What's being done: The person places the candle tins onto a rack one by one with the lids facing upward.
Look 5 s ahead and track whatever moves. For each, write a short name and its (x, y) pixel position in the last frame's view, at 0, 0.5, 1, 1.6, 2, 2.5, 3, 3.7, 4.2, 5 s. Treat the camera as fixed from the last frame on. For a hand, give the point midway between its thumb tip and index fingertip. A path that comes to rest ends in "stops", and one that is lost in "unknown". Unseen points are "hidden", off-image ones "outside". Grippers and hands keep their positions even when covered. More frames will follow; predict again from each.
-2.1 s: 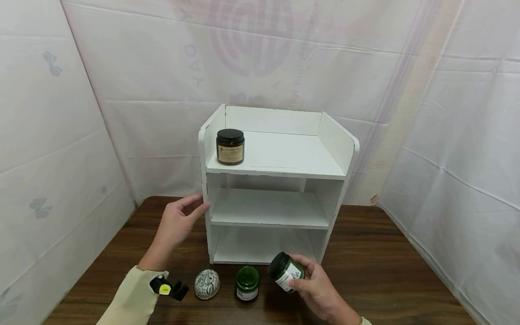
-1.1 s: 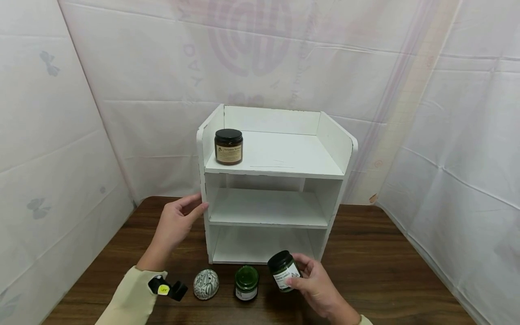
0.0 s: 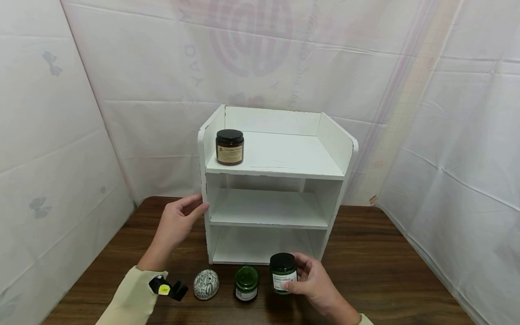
green candle jar with black lid and white label: (284, 273) (284, 271) (284, 273) (283, 275) (284, 271) (282, 269) (281, 266) (282, 254) (282, 246) (279, 237)
right hand: (275, 272) (275, 269) (275, 272) (275, 274) (276, 271) (273, 271) (273, 265) (274, 253) (274, 246) (270, 238)

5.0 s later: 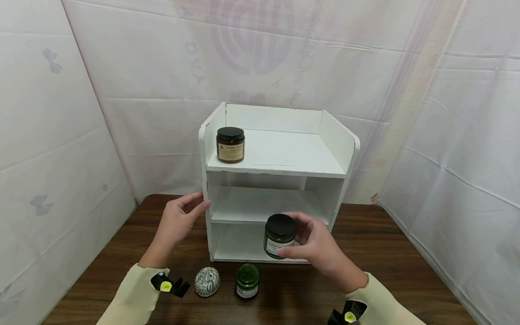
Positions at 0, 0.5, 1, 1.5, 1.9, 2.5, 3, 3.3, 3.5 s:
green candle jar with black lid and white label: (279, 236) (279, 228) (278, 218) (277, 207) (277, 197) (278, 184) (277, 174) (276, 168) (276, 164)
right hand: (271, 236) (271, 228) (271, 217) (269, 205) (268, 196) (269, 183) (269, 171) (268, 165) (267, 160)

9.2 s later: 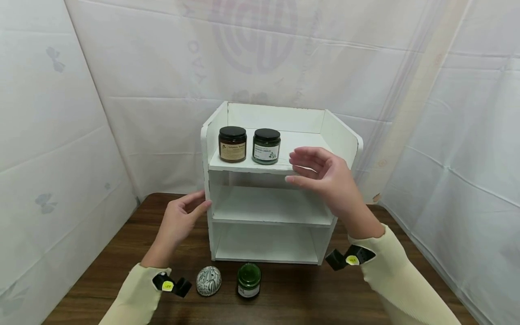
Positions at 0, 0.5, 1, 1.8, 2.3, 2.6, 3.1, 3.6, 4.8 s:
right hand: (284, 167) (275, 201) (266, 226) (258, 249) (254, 261) (254, 263) (250, 269) (242, 275) (239, 279)

